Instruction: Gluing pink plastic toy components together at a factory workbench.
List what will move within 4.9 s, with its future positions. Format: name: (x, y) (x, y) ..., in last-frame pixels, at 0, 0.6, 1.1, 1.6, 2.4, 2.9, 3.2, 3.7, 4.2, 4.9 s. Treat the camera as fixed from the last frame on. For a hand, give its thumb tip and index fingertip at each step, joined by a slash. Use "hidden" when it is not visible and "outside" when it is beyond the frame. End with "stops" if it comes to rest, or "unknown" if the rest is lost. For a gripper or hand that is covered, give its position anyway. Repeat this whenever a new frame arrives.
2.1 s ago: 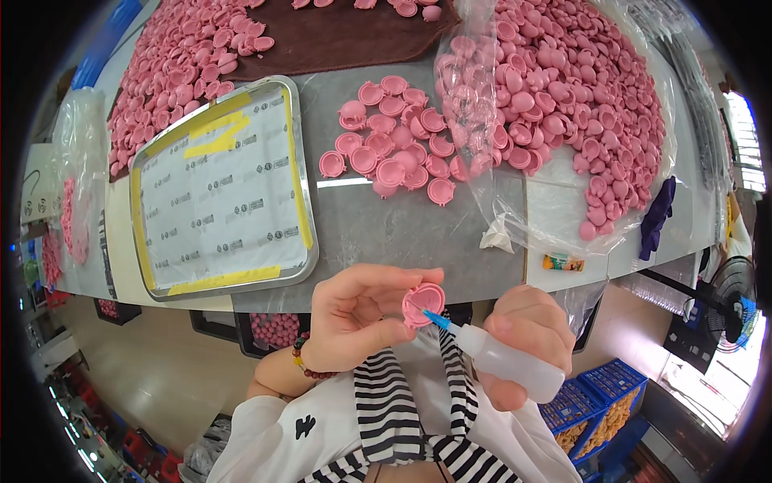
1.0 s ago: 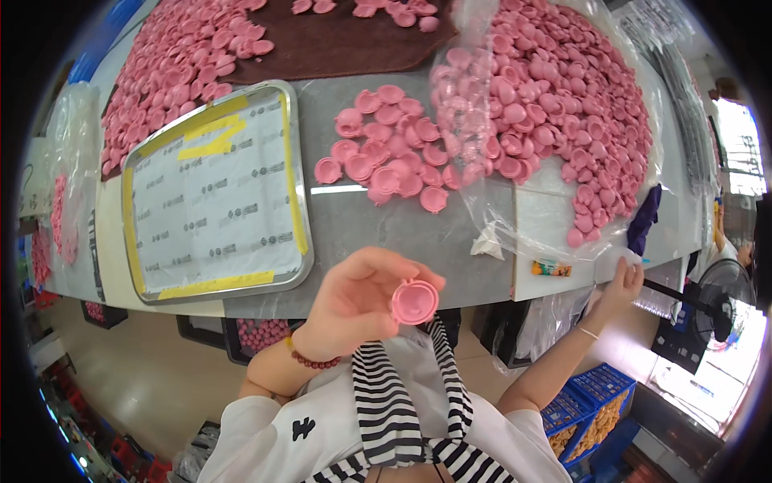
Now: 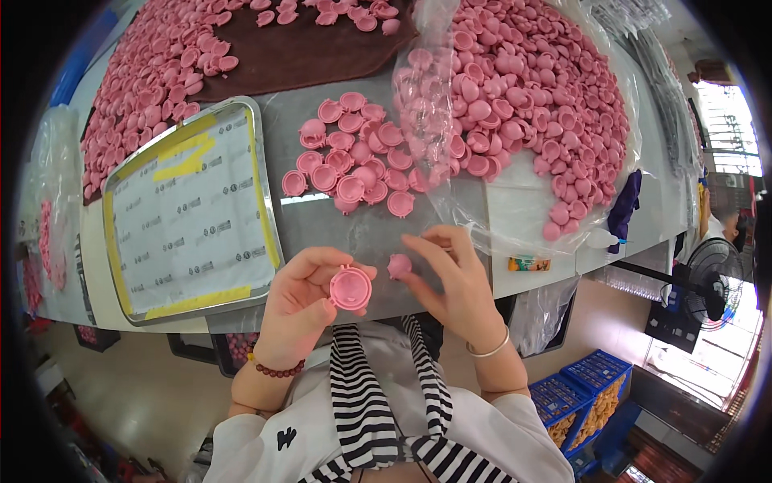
crumpled white tissue: (463, 243) (463, 243) (463, 243) (463, 243) (463, 243) (463, 243) (463, 243) (457, 246) (404, 334) (459, 232)
pink plastic half-shell: (350, 287) (364, 288) (380, 288) (395, 302) (379, 313) (278, 311) (284, 332) (346, 341) (379, 341) (189, 233)
pink plastic half-shell: (399, 266) (415, 206) stops
pink plastic half-shell: hidden (555, 162) (517, 182) (409, 303) (398, 312) (309, 304) (308, 326) (352, 337) (379, 337) (191, 231)
left hand: (333, 306)/(346, 255) (322, 315)/(324, 254) (350, 314)/(349, 259) (392, 324)/(392, 283) (399, 335)/(400, 289) (275, 303)/(336, 285) (295, 345)/(352, 300) (359, 371)/(368, 315) (381, 366)/(387, 311) (222, 230)/(204, 205)
right hand: (409, 277)/(410, 245) (560, 178)/(567, 157) (527, 193)/(525, 165) (410, 308)/(408, 286) (406, 325)/(411, 320) (608, 263)/(624, 271) (591, 242)/(607, 243) (456, 267)/(458, 249) (409, 345)/(401, 337) (561, 272)/(580, 260)

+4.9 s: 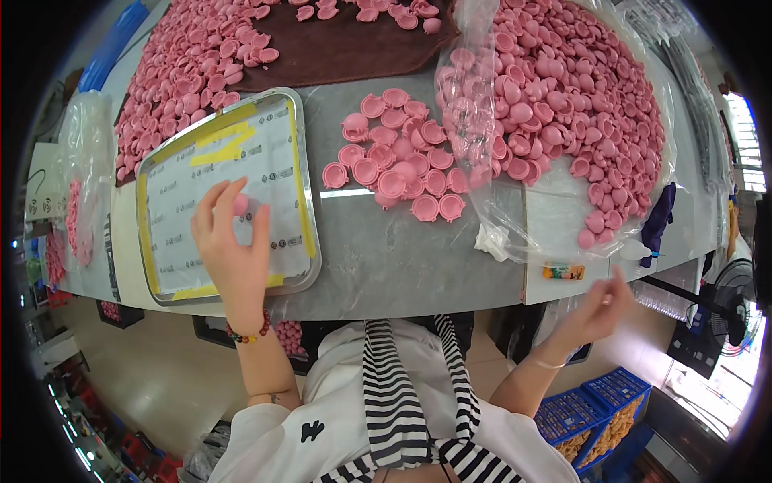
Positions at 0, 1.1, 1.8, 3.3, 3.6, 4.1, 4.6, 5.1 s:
glue bottle with blue nozzle: (635, 251) (556, 309) (519, 354) (638, 247) (638, 245) stops
pink plastic half-shell: (239, 204) (211, 238) stops
pink plastic half-shell: (239, 204) (211, 238) stops
pink plastic half-shell: (334, 175) (441, 291) (438, 296) (423, 269) (434, 259) (396, 233) (427, 251) (417, 262)
pink plastic half-shell: hidden hidden hidden hidden (653, 175) (513, 251) (516, 279) (489, 282)
left hand: (265, 210)/(250, 184) (435, 308)/(451, 266) (424, 320)/(435, 270) (437, 299)/(434, 243) (461, 289)/(452, 234) (429, 262)/(419, 201) (469, 277)/(466, 236) (443, 283)/(441, 246)
right hand: (590, 278)/(609, 267) (558, 342)/(561, 284) (500, 395)/(503, 312) (645, 245)/(662, 253) (645, 182)/(658, 170) (508, 263)/(515, 248) (514, 297)/(527, 268) (491, 296)/(500, 265)

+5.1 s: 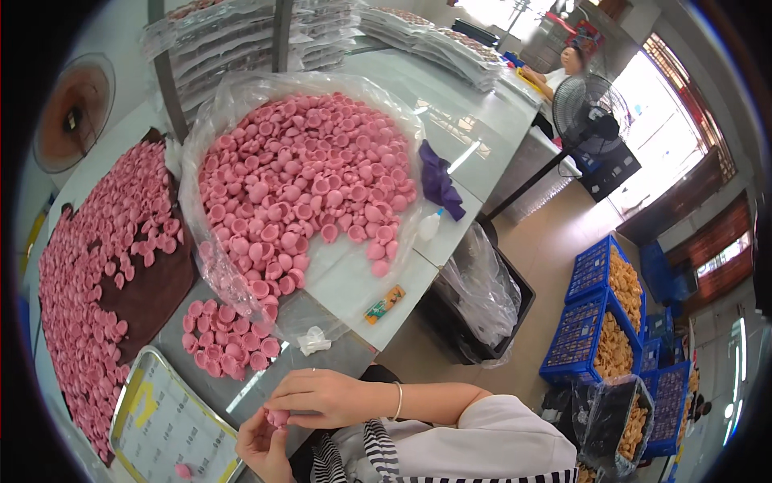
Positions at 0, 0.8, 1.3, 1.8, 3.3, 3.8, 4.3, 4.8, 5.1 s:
glue bottle with blue nozzle: (429, 226) (429, 226) (429, 226) (429, 226) (429, 226) (442, 249) (365, 368) (307, 426) (319, 394)
pink plastic half-shell: (274, 419) outside outside (238, 444) (188, 468) (209, 465) outside stops
pink plastic half-shell: (280, 417) outside outside (239, 441) (188, 468) (209, 465) outside stops
left hand: (279, 427)/(260, 409) outside (267, 470)/(248, 449) (283, 444)/(265, 424) (202, 476)/(225, 446) (242, 465)/(227, 448) (237, 410)/(224, 395) (272, 443)/(258, 428) (253, 451)/(238, 425)
right hand: (295, 419)/(271, 406) outside (276, 457)/(255, 445) (292, 433)/(269, 418) (411, 296)/(440, 282) (425, 263)/(430, 258) (333, 392)/(334, 364) (294, 441)/(279, 425) (308, 418)/(292, 382)

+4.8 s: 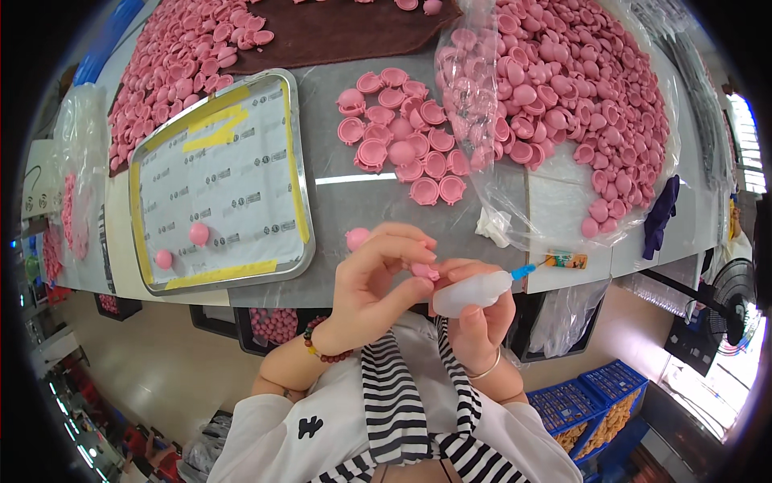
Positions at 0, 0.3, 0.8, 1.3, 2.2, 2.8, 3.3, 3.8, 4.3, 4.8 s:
glue bottle with blue nozzle: (473, 292) (539, 273) (502, 345) (505, 337) (643, 264) (632, 247) stops
pink plastic half-shell: (423, 272) (409, 256) (423, 279) (425, 288) (425, 272) (403, 272) (388, 277) (409, 276) (410, 283) (412, 291)
pink plastic half-shell: hidden hidden hidden hidden hidden (591, 199) (430, 248) (433, 292) (418, 282) (423, 291)
left hand: (423, 283)/(430, 253) (392, 278)/(406, 227) (406, 307)/(419, 250) (412, 319)/(422, 264) (395, 290)/(422, 232) (386, 294)/(396, 228) (371, 303)/(377, 238) (400, 304)/(404, 249) (406, 307)/(411, 259) (414, 308)/(421, 270)
right hand: (470, 307)/(454, 267) (549, 303)/(541, 240) (478, 412)/(494, 311) (475, 389)/(493, 299) (641, 266)/(657, 263) (597, 203)/(608, 193) (440, 264)/(443, 237) (432, 301)/(441, 260) (421, 294)/(420, 265) (422, 305)/(428, 303)

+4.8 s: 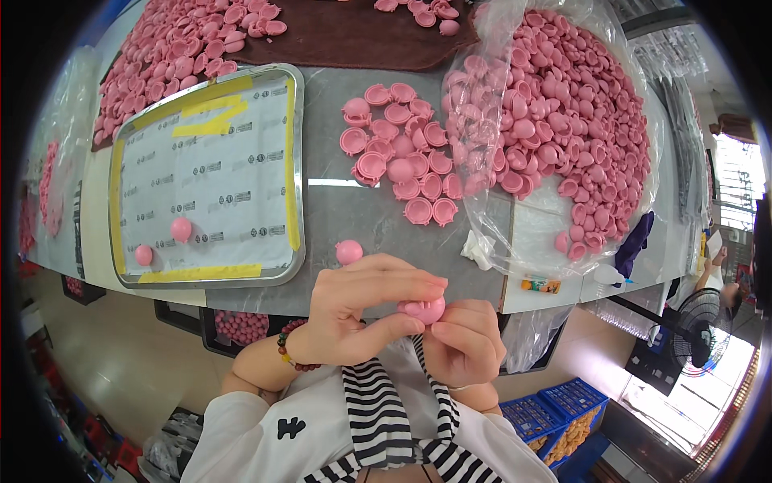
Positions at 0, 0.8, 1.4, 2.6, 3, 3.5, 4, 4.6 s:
glue bottle with blue nozzle: (608, 277) (608, 277) (608, 277) (608, 277) (608, 277) (608, 277) (608, 277) (624, 286)
crumpled white tissue: (479, 249) (479, 249) (473, 251) (472, 294) (487, 322) (432, 358) (517, 227) (492, 234)
pink plastic half-shell: (419, 309) (374, 292) (408, 336) (380, 332) (412, 329) (385, 314) (189, 200) (189, 200)
pink plastic half-shell: (428, 309) (374, 292) (408, 336) (380, 332) (412, 329) (385, 314) (189, 200) (189, 200)
pink plastic half-shell: (349, 252) (349, 252) (349, 252) (349, 252) (349, 252) (349, 252) (349, 252) (397, 282)
left hand: (420, 326)/(430, 289) (336, 290)/(422, 264) (420, 361)/(420, 309) (401, 366)/(407, 300) (424, 348)/(415, 305) (372, 304)/(378, 285) (345, 245)/(349, 203) (407, 302)/(429, 254)
right hand: (422, 322)/(434, 322) (610, 279)/(628, 290) (471, 273)/(477, 253) (471, 300)/(479, 285) (493, 323)/(503, 309) (442, 356)/(440, 354) (497, 265)/(511, 238) (619, 279)/(620, 269)

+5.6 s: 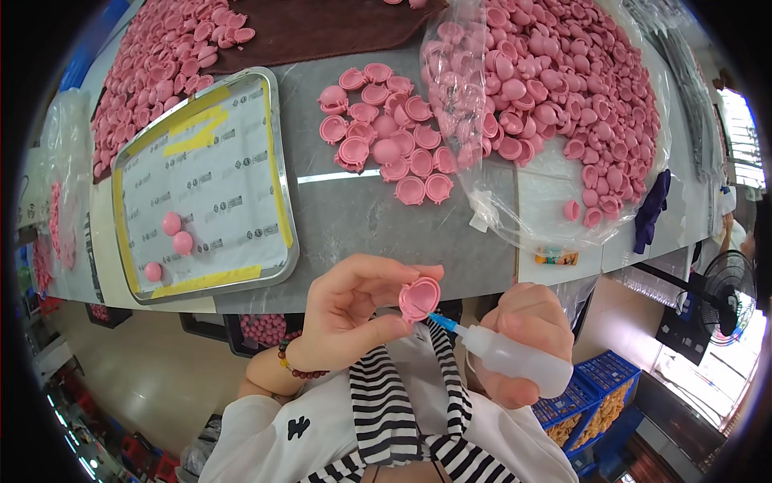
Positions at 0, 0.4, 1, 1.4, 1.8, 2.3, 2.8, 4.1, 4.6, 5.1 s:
glue bottle with blue nozzle: (514, 359) (514, 356) (615, 280) (623, 240) stops
crumpled white tissue: (484, 211) (484, 211) (484, 211) (484, 211) (484, 211) (484, 211) (484, 211) (484, 211) (484, 211) (477, 194)
pink plastic half-shell: (420, 298) (421, 307) (413, 292) (393, 303) (393, 294) (385, 273) (412, 289) (352, 271) (371, 298) (381, 309)
pink plastic half-shell: (571, 210) (571, 210) (571, 210) (571, 210) (452, 260) (411, 259) (414, 289) (321, 272) (342, 303) (366, 315)
left hand: (405, 329)/(410, 274) (406, 337)/(414, 286) (387, 321)/(401, 260) (385, 336)/(393, 276) (386, 334)/(387, 277) (371, 299)/(370, 248) (398, 307)/(405, 268) (295, 288)/(364, 249) (346, 344)/(376, 283) (393, 342)/(385, 297)
right hand: (499, 414)/(499, 318) (520, 419)/(500, 309) (626, 287)/(636, 272) (620, 242)/(643, 253) (466, 264)/(467, 237) (430, 270)/(430, 242) (419, 305)/(423, 265) (599, 273)/(609, 275) (620, 234)/(633, 235) (472, 241)/(477, 215)

